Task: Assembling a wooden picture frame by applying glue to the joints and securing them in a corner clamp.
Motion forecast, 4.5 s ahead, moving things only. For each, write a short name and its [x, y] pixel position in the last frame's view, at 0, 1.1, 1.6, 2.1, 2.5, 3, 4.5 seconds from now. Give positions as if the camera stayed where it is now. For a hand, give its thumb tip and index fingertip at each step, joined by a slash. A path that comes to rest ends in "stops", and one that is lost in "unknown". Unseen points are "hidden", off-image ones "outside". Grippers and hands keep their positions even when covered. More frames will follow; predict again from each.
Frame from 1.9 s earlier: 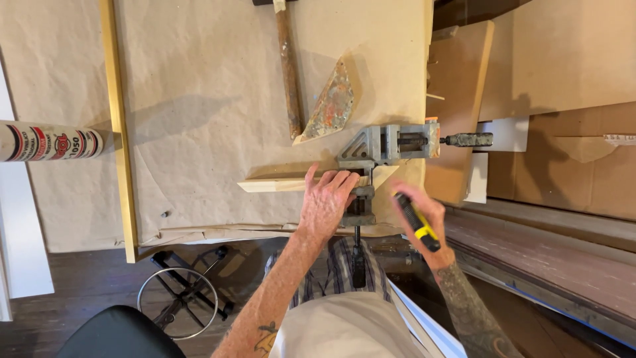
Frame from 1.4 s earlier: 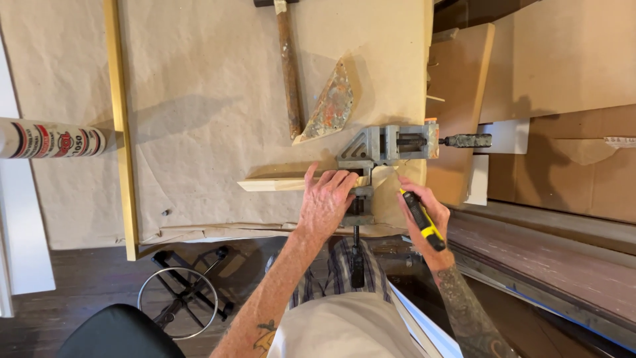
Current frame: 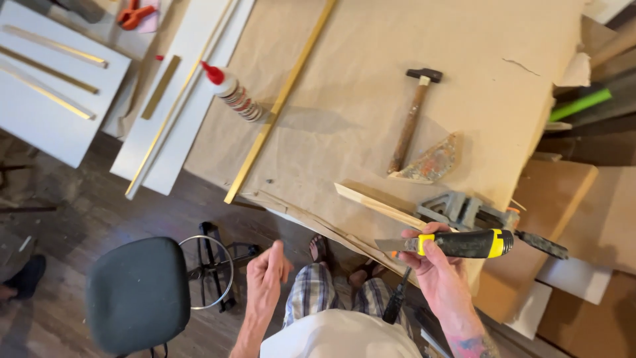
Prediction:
yellow and black utility knife: [452, 244] [395, 284] [398, 261] [404, 254] [340, 225] [320, 170] [302, 156]
short gold frame moulding: [161, 87] [161, 87] [161, 87] [161, 87] [161, 87] [161, 87] [249, 162]
long white and gold frame moulding: [182, 97] [182, 97] [182, 97] [182, 97] [182, 97] [182, 97] [202, 61]
left hand: [281, 247]/[282, 278] [331, 250]/[313, 232] [326, 263]/[318, 240] [317, 281]/[324, 280] [252, 291]/[264, 314] unknown
right hand: [424, 242]/[424, 232] [354, 273]/[362, 262] [369, 257]/[374, 243] [386, 256]/[381, 240] [337, 250]/[331, 219] [323, 169]/[308, 168] [255, 175]/[257, 166]

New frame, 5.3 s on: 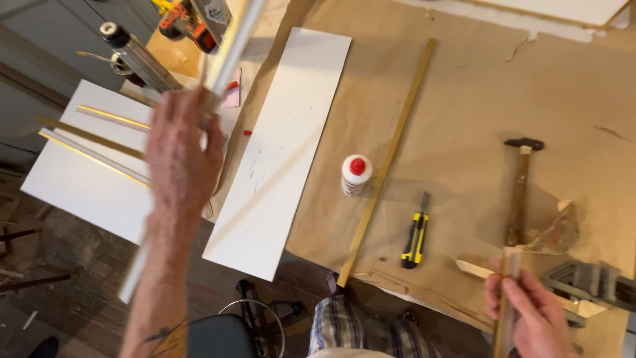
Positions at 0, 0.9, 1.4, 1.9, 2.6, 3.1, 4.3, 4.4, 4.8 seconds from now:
short gold frame moulding: [507, 303] [625, 305] [561, 278] [557, 279] [532, 338] outside outside outside outside
long white and gold frame moulding: [194, 134] outside outside outside outside outside outside outside outside
left hand: [215, 120]/[208, 92] [572, 340]/[577, 345] outside outside outside outside outside outside outside
right hand: [514, 286]/[494, 265] outside outside outside outside outside outside outside outside

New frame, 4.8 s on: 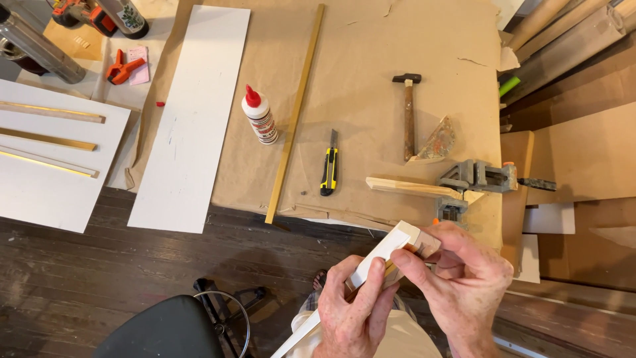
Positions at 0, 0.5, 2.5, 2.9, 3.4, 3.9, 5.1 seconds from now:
white glue bottle with red nozzle: [260, 117] [260, 117] [261, 85] [427, 26] [440, 98] [459, 19] [443, 46]
short gold frame moulding: [397, 266] [383, 262] [288, 234] [318, 211] [339, 210] [359, 223] [380, 242]
long white and gold frame moulding: [330, 306] [317, 301] [271, 253] [298, 226] [302, 235] [313, 261] [323, 283]
left hand: [391, 283]/[379, 263] [377, 280]/[363, 259] [296, 255]/[273, 238] [316, 231]/[305, 205] [334, 230]/[324, 203] [354, 246]/[345, 213] [374, 265]/[367, 231]
right hand: [397, 248]/[415, 236] [381, 245]/[400, 238] [270, 112]/[282, 104] [434, 8]/[423, 4] [402, 108]/[401, 93] outside outside/[412, 7]

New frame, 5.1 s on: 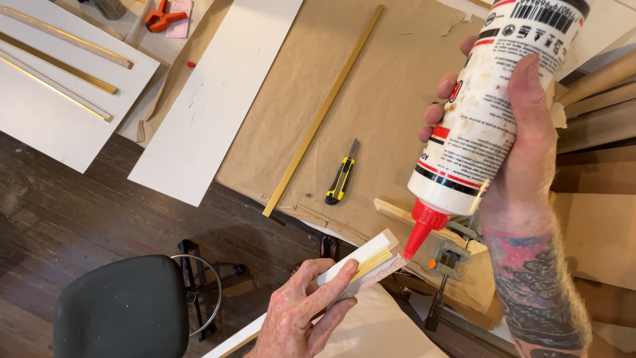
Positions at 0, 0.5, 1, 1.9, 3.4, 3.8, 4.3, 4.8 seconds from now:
white glue bottle with red nozzle: [492, 104] [478, 102] [473, 98] [444, 58] [401, 111] stops
short gold frame moulding: [363, 278] [359, 275] [360, 274] [368, 265] [325, 279] [359, 342] outside outside
long white and gold frame moulding: [293, 303] [290, 300] [289, 297] [297, 287] [244, 317] outside outside outside
left hand: [350, 300]/[352, 265] [348, 297]/[349, 262] [348, 296]/[350, 261] [350, 286]/[351, 252] [319, 299]/[315, 263] outside/[349, 328] outside outside
right hand: [532, 63]/[471, 51] [517, 60]/[461, 47] [509, 54]/[458, 45] [482, 0]/[437, 12] [387, 174]/[371, 166] [457, 354]/[404, 300] outside outside

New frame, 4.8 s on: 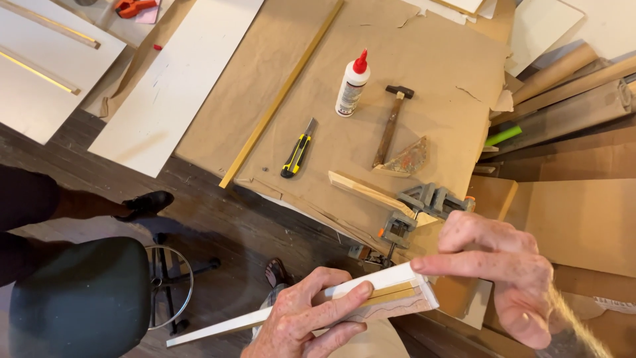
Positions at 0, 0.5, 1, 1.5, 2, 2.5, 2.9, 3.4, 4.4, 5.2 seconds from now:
short gold frame moulding: [378, 304] [385, 315] [380, 316] [381, 315] [378, 313] [373, 296] [374, 291] [374, 291] [379, 302] [380, 302]
left hand: [361, 323]/[368, 286] [365, 335]/[371, 298] [361, 336]/[366, 298] [361, 334]/[368, 296] [359, 330]/[366, 292] [357, 311]/[362, 278] [356, 306]/[361, 275] [357, 307]/[360, 276] [357, 316]/[363, 283] [357, 319]/[362, 286]
right hand: [548, 342]/[424, 270] [543, 330]/[421, 270] [557, 334]/[425, 286] outside/[448, 322] outside/[442, 321] outside/[415, 278] outside/[407, 269] [487, 353]/[410, 278] [538, 336]/[422, 266] [559, 353]/[432, 284]

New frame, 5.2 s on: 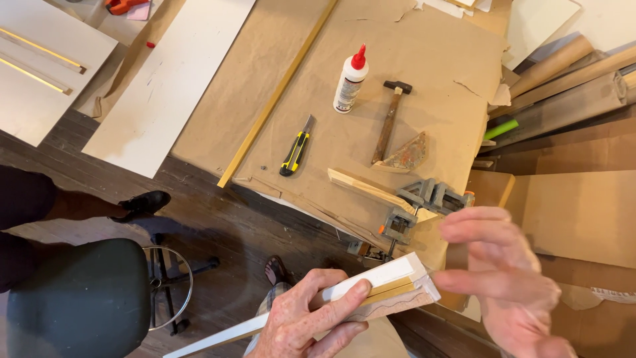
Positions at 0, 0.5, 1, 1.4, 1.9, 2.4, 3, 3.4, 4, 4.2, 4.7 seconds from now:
short gold frame moulding: [383, 301] [380, 304] [374, 296] [370, 289] [370, 298] [489, 329] [423, 321] [476, 286] [378, 174] [375, 185] [375, 194]
long white and gold frame moulding: [295, 310] [297, 312] [292, 310] [298, 310] [337, 294] [404, 336] [290, 171] [429, 173] [475, 154] [466, 141] [454, 139]
left hand: [360, 318]/[365, 285] [363, 321]/[364, 287] [359, 314]/[361, 281] [359, 308]/[359, 274] [355, 318]/[366, 281] [465, 348]/[480, 317] outside [517, 349]/[500, 335] [394, 193]/[397, 191] [384, 189]/[384, 190] [385, 200]/[380, 199]
right hand: [568, 352]/[435, 283] [558, 341]/[434, 284] [528, 334]/[453, 281] [529, 286]/[450, 253] [405, 299]/[396, 286] [405, 271]/[385, 260] [449, 322]/[419, 252] [485, 265]/[490, 198] [470, 163]/[500, 149] [465, 146]/[487, 134] [450, 140]/[473, 127]

